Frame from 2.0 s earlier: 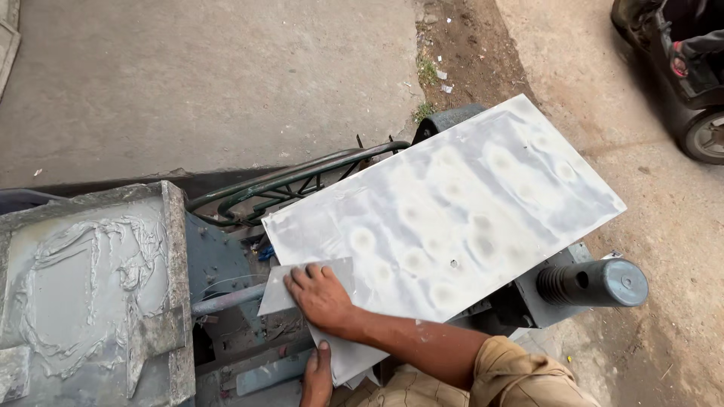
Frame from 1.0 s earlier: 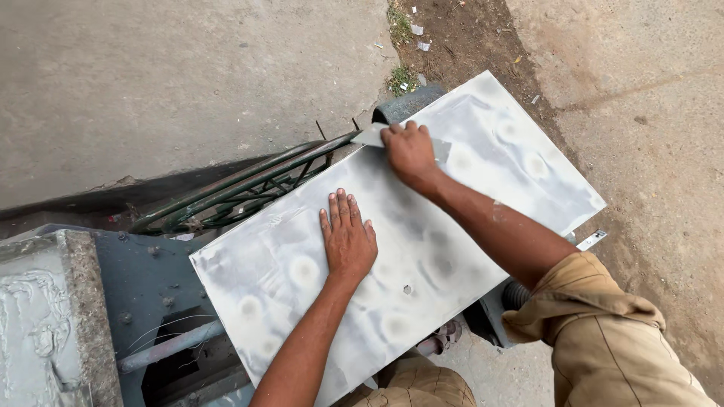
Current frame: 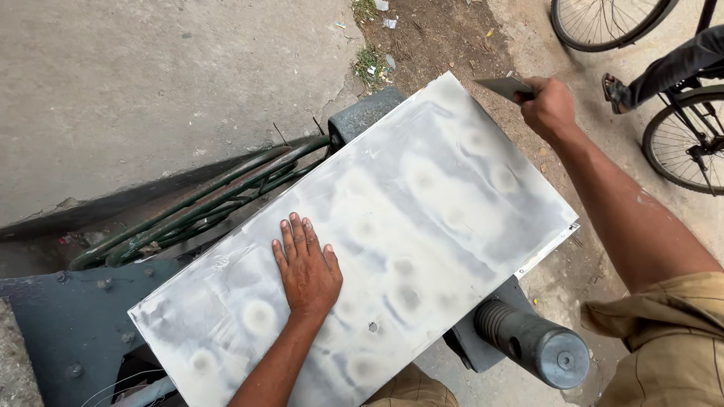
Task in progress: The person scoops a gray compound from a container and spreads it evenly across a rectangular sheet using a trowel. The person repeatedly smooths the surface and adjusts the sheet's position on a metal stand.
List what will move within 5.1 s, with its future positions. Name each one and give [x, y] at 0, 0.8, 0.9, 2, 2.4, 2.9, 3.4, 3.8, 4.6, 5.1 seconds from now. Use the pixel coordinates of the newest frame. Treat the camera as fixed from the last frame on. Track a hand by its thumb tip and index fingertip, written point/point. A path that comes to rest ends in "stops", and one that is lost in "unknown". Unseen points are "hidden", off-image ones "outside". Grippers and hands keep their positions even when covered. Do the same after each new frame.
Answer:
flat rectangular metal scraper: [509, 88] [608, 202] [632, 237] [510, 176] [482, 130] [584, 264] [353, 262] [388, 186] [331, 340] [362, 287]
left hand: [327, 247]/[304, 220] [335, 251]/[310, 224] [335, 250]/[311, 222] [330, 243]/[307, 215] [329, 243]/[306, 216] [333, 240]/[309, 212] [296, 254]/[279, 228] [248, 275]/[211, 260] [243, 272]/[211, 255] [252, 336]/[224, 314]
right hand: [526, 101]/[513, 89] [614, 210]/[604, 202] [639, 237]/[624, 228] [522, 176]/[492, 177] [490, 133]/[473, 130] [611, 254]/[582, 250] [378, 258]/[362, 236] [371, 191]/[370, 178] [340, 342]/[313, 329] [365, 297]/[348, 273]

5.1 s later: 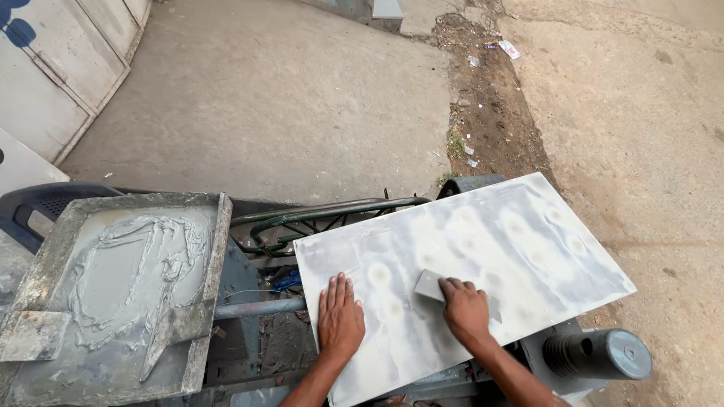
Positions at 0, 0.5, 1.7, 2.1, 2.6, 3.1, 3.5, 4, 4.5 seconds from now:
mottled white rectangular sheet: [458, 280] [460, 283] [450, 288] [451, 286] [401, 266] [394, 271] [395, 271] [403, 265] [402, 266]
flat rectangular metal scraper: [450, 294] [417, 264] [348, 359] [469, 358] [412, 359] [442, 265] [464, 249] [417, 305] [325, 362]
left hand: [357, 303]/[343, 280] [328, 346]/[341, 356] [306, 346]/[348, 350] [331, 327]/[343, 329] [285, 309]/[281, 318] [285, 311]/[279, 334] [287, 309]/[282, 333] [287, 310]/[285, 325] [276, 307]/[281, 321]
right hand: [452, 301]/[441, 281] [413, 270]/[408, 257] [362, 357]/[369, 355] [481, 348]/[471, 345] [422, 338]/[422, 344] [446, 281]/[444, 267] [459, 263]/[457, 259] [414, 303]/[426, 305] [334, 354]/[344, 349]

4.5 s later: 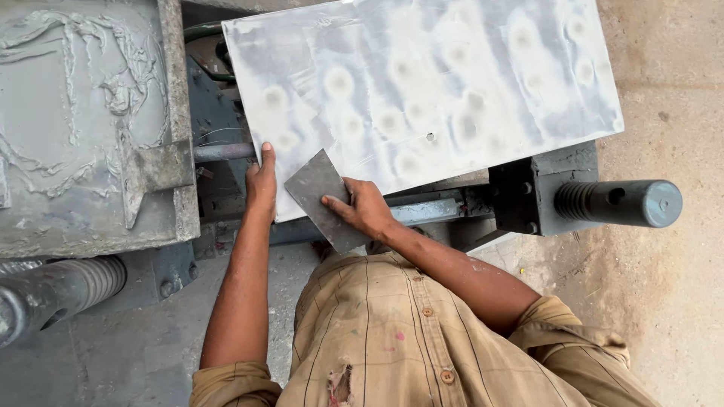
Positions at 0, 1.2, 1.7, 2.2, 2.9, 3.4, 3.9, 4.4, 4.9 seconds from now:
flat rectangular metal scraper: [329, 200] [548, 124] [594, 116] [512, 107] outside [329, 53] [397, 211] [480, 174] [504, 147]
left hand: [267, 142]/[273, 157] [360, 113]/[331, 81] [348, 108]/[325, 83] [362, 110]/[335, 79] [365, 114]/[336, 85] [367, 109]/[338, 79] [358, 104]/[338, 82] [375, 186]/[352, 148] [293, 205]/[260, 172]
right hand: [340, 193]/[349, 188] [531, 138]/[560, 110] [570, 124]/[604, 106] [508, 122]/[518, 89] outside/[585, 4] [352, 63]/[354, 69] [415, 220]/[404, 202] [492, 175]/[486, 166] [521, 141]/[514, 132]

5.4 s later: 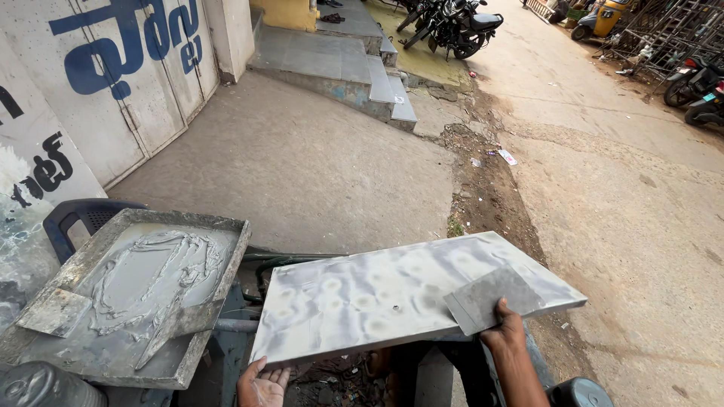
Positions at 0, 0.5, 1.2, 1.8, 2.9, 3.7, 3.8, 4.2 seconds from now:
mottled white rectangular sheet: [405, 294] [415, 275] [403, 324] [407, 328] [376, 319] [364, 331] stops
flat rectangular metal scraper: [492, 301] [485, 236] [493, 357] [513, 315] [253, 285] [306, 335] outside outside
left hand: [264, 355]/[270, 351] [251, 319]/[259, 314] [279, 380]/[280, 373] outside [288, 406]/outside outside outside outside
right hand: [499, 296]/[492, 288] [492, 230]/[489, 224] [501, 350]/[495, 342] [514, 308]/[516, 306] [268, 277]/[266, 271] [314, 340]/[308, 335] outside outside

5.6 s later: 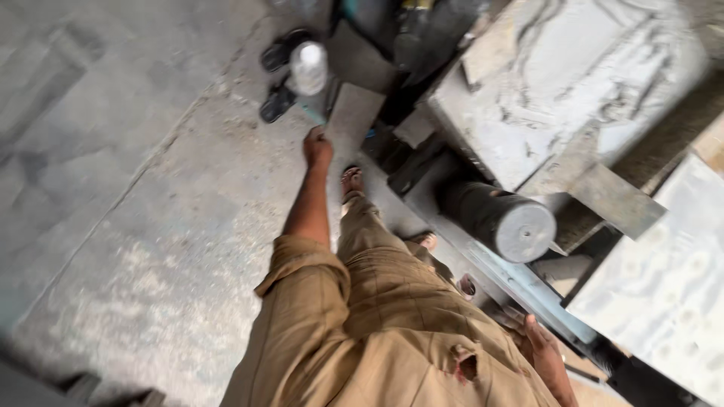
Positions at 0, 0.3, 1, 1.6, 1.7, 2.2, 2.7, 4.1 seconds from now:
wide T-shaped putty trowel: [594, 184] [594, 184] [597, 143] [589, 33] [599, 49] [608, 16] [550, 4] [581, 24]
left hand: [322, 125]/[323, 113] [331, 133]/[315, 121] [297, 216]/[299, 215] [487, 92]/[479, 94] [507, 93]/[483, 85] [506, 80]/[477, 56] [472, 113]/[457, 85] [468, 97]/[454, 85]
right hand: [527, 314]/[506, 313] [625, 254]/[623, 257] [616, 177]/[598, 137] [594, 80]/[586, 23] [608, 98]/[596, 47] [626, 68]/[620, 10] [577, 45]/[566, 7] [620, 65]/[602, 29]

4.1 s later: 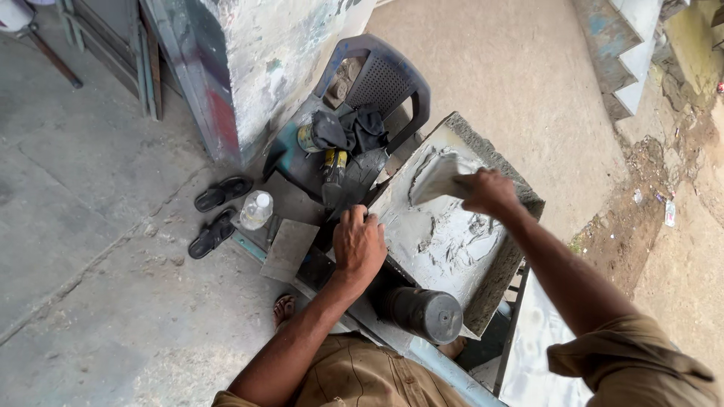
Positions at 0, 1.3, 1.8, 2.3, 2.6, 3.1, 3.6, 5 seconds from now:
mottled white rectangular sheet: [543, 333] [543, 333] [543, 333] [543, 333] [543, 333] outside outside outside
wide T-shaped putty trowel: [443, 182] [440, 179] [483, 203] [606, 356] outside [587, 385] [616, 397] [575, 297]
left hand: [384, 227]/[373, 220] [283, 308]/[282, 296] unknown
right hand: [473, 204]/[457, 184] [464, 201]/[451, 173] [497, 231]/[489, 204] [581, 386]/[594, 356] outside outside/[602, 389] outside/[624, 404] [572, 309]/[576, 308]

